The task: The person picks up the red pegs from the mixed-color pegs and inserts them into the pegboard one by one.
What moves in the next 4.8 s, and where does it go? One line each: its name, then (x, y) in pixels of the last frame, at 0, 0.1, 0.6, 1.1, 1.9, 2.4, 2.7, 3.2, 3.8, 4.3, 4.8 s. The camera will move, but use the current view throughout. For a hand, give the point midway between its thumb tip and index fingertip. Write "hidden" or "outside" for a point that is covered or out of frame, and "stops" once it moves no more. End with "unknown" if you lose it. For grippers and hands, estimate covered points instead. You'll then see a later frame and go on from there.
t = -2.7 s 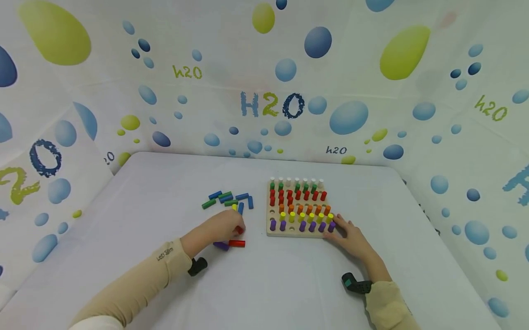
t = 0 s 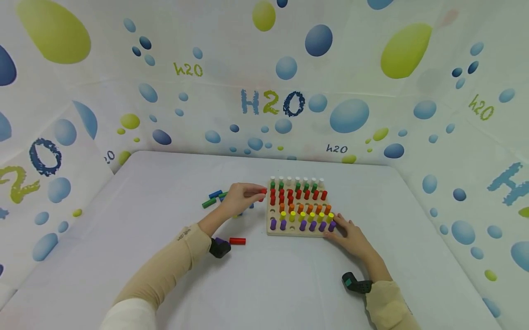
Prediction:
red wooden peg: (264, 192) (265, 191) (270, 191) (273, 190) (281, 189) (290, 190) (291, 189) (296, 188) (299, 188) (303, 191) (304, 192)
left hand: (259, 193) (260, 193) (264, 193) (268, 192) (276, 191) (284, 192) (286, 191) (291, 190) (295, 190) (298, 192) (300, 194)

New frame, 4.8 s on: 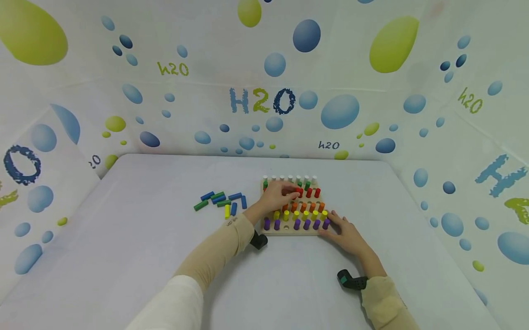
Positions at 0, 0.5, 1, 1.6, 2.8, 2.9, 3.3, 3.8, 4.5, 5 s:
left hand: (293, 193) (291, 195) (290, 197) (289, 196) (266, 186) (266, 186) (257, 190) (246, 195) (237, 210) (236, 223)

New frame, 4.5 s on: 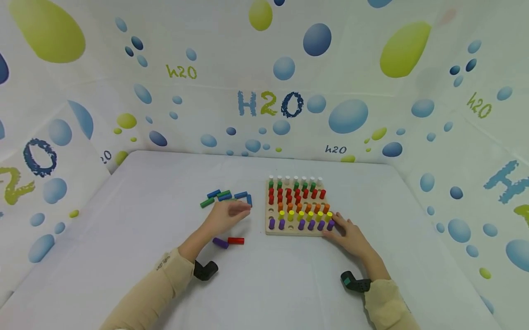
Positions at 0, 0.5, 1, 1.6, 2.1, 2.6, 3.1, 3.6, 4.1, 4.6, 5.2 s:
red wooden peg: (236, 240) (236, 240) (236, 240) (240, 239) (243, 239) (252, 234) (259, 224) (268, 212) (274, 199) (286, 195) (299, 191)
left hand: (244, 211) (242, 224) (241, 236) (237, 244) (240, 244) (250, 239) (256, 227) (263, 214) (269, 202) (280, 197) (294, 192)

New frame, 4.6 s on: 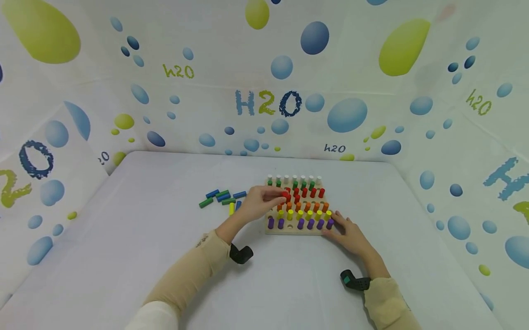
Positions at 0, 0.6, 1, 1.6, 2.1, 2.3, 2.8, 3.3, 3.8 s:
red wooden peg: (285, 194) (298, 190) (305, 187) (310, 188) (312, 189) (311, 192) (310, 194) stops
left hand: (279, 197) (293, 192) (301, 188) (305, 190) (305, 192) (305, 194) (305, 197) stops

